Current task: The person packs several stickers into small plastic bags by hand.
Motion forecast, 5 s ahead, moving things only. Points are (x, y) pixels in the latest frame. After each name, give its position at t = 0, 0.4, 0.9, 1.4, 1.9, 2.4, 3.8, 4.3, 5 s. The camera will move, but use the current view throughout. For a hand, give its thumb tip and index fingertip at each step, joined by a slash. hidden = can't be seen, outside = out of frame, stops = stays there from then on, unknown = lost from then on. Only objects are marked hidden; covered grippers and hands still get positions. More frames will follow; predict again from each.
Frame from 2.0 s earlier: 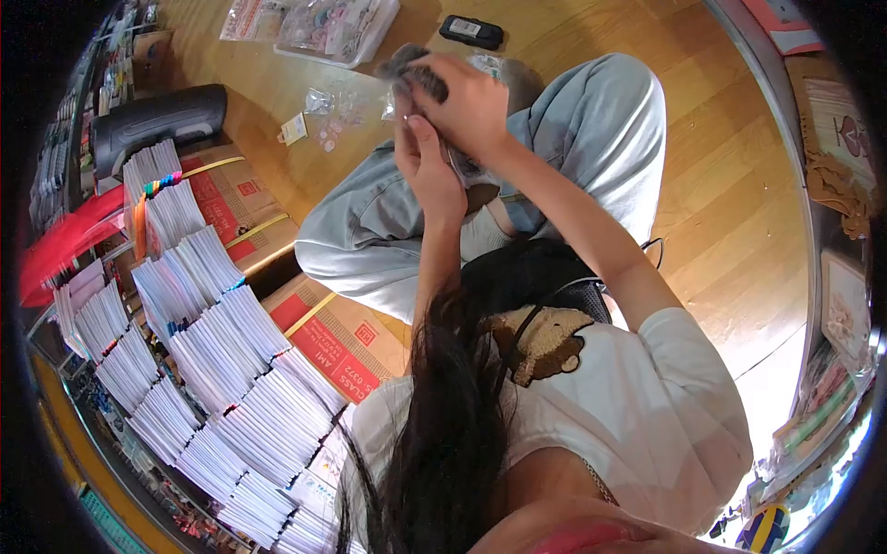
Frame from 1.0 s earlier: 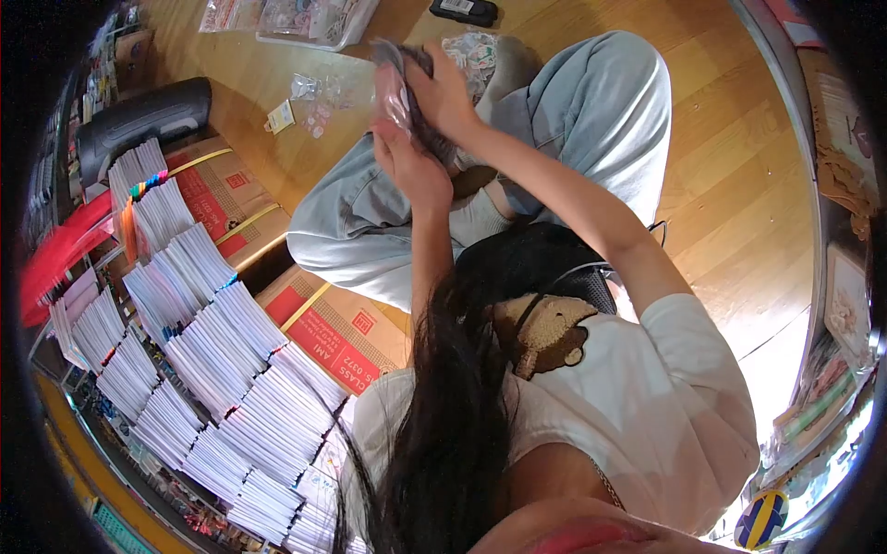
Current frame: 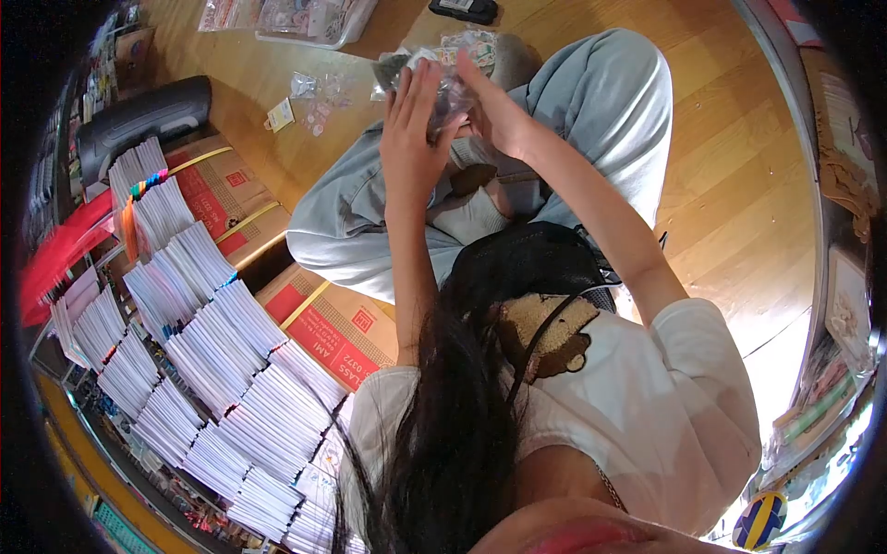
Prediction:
gray cleaning cloth: (416, 80) (426, 93) (408, 109) (481, 80) (446, 60) (502, 72) (473, 40) (383, 57) (424, 59)
clear packet with round stickers: (443, 91) (434, 85) (461, 80) (460, 68) (459, 56) hidden hidden (450, 68) (446, 84)
left hand: (460, 115)/(433, 66) (436, 120)/(394, 71) (400, 132)/(380, 95) (481, 111)/(472, 68) (448, 67)/(432, 31) (493, 99)/(489, 51) (475, 35)/(459, 24) (340, 49)/(361, 50) (395, 24)/(402, 42)
right hand: (464, 53)/(426, 70) (455, 67)/(436, 68) (481, 52)/(464, 56) (497, 55)/(467, 44) (491, 52)/(464, 39) (510, 46)/(486, 31) (491, 55)/(455, 61) (481, 58)/(464, 41) (471, 74)/(445, 65)

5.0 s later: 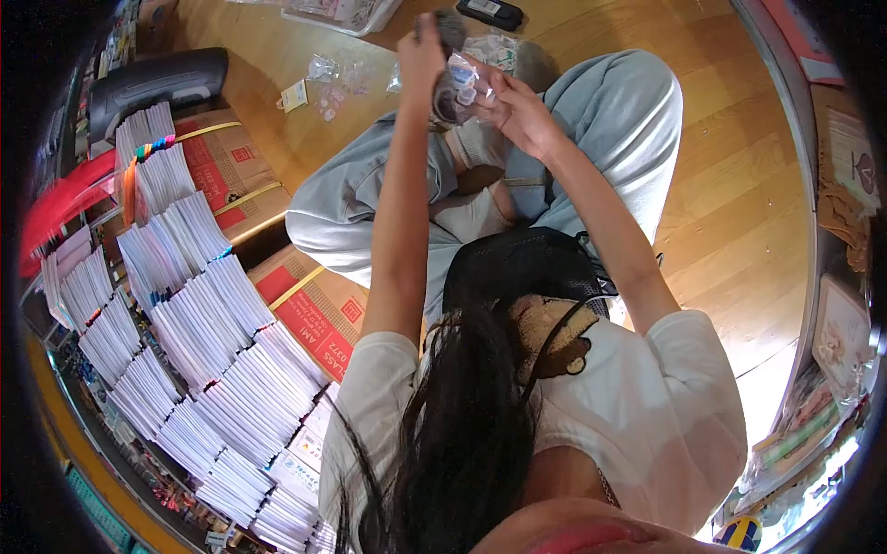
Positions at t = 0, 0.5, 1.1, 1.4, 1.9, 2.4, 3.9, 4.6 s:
gray cleaning cloth: (448, 55) (462, 80) (333, 99) (300, 160) (302, 142) (297, 144) (473, 78) (482, 82)
clear packet with round stickers: (466, 83) (450, 90) (431, 99) (467, 69) (463, 63) (463, 63) hidden hidden
left hand: (425, 18)/(428, 37) (481, 80)/(461, 48) (322, 98)/(326, 89) (269, 108)/(271, 120) (309, 94)/(300, 105) (268, 116)/(284, 114) (474, 78)/(468, 53) (486, 99)/(478, 74)
right hand: (494, 75)/(469, 64) (489, 78)/(461, 76) (416, 104)/(406, 86) (447, 128)/(436, 83) (453, 114)/(439, 79) (456, 104)/(445, 72) (499, 69)/(452, 70) (505, 62)/(459, 71)

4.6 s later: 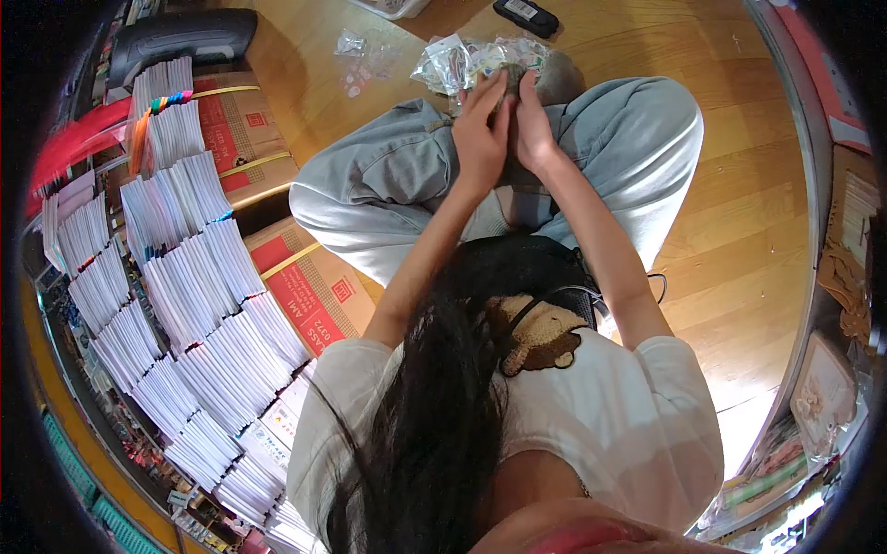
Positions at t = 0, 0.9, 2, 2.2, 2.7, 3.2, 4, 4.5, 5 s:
gray cleaning cloth: (507, 86) (493, 77) (435, 110) (440, 132) (496, 100) (515, 68) (484, 48) (497, 71) (471, 43)
yellow card sticker packet: hidden (505, 94) (486, 107) (493, 113) (471, 69) (484, 71) (502, 74) (498, 83) (494, 93)
left hand: (508, 103)/(504, 77) (493, 91)/(490, 75) (444, 114)/(440, 94) (443, 132)/(451, 109) (509, 118)/(482, 71) (531, 84)/(497, 40) (489, 53)/(473, 23) (522, 82)/(509, 42) (471, 39)/(464, 36)
right hand: (533, 70)/(485, 71) (527, 76)/(482, 75) (509, 71)/(463, 103) (496, 86)/(472, 87) (515, 75)/(491, 59) (520, 79)/(496, 71) (507, 87)/(491, 77) (519, 88)/(498, 82) (510, 88)/(497, 85)

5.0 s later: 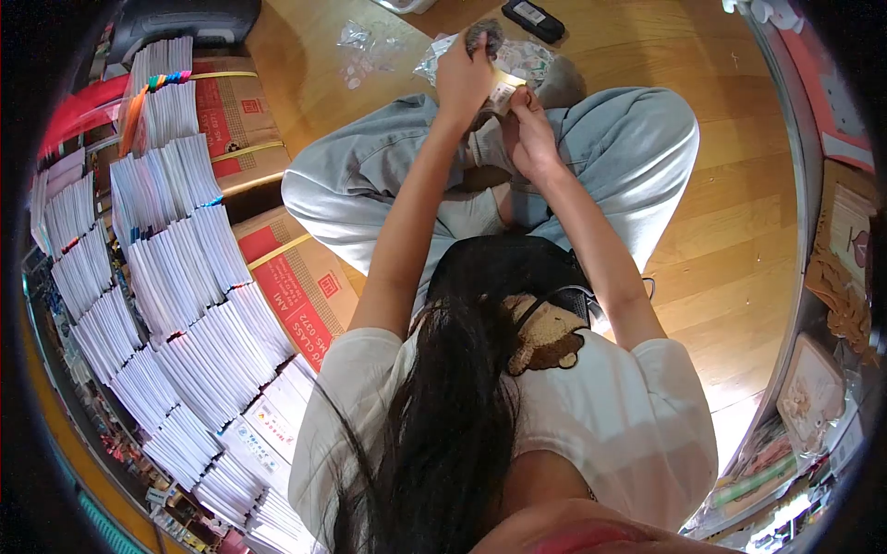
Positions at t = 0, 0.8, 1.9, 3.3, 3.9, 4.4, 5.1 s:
gray cleaning cloth: (482, 42) (300, 119) (362, 84) (484, 65) (466, 77) (474, 72) (467, 67)
yellow card sticker packet: (502, 91) (482, 78) (474, 50) hidden hidden hidden hidden
small clear plastic packet: (355, 35) (355, 35) (379, 70) hidden (505, 72) (514, 81) (493, 89)
left hand: (484, 36)/(475, 34) (326, 81)/(317, 77) (374, 86)/(365, 71) (500, 77)/(486, 45) (526, 90)/(518, 58) (523, 84)/(510, 55) (505, 70)/(498, 46)
right hand: (518, 88)/(505, 84) (477, 104)/(476, 73) (433, 100)/(444, 55) (514, 81)/(489, 66) (537, 75)/(496, 62) (532, 76)/(494, 66) (511, 86)/(487, 78)

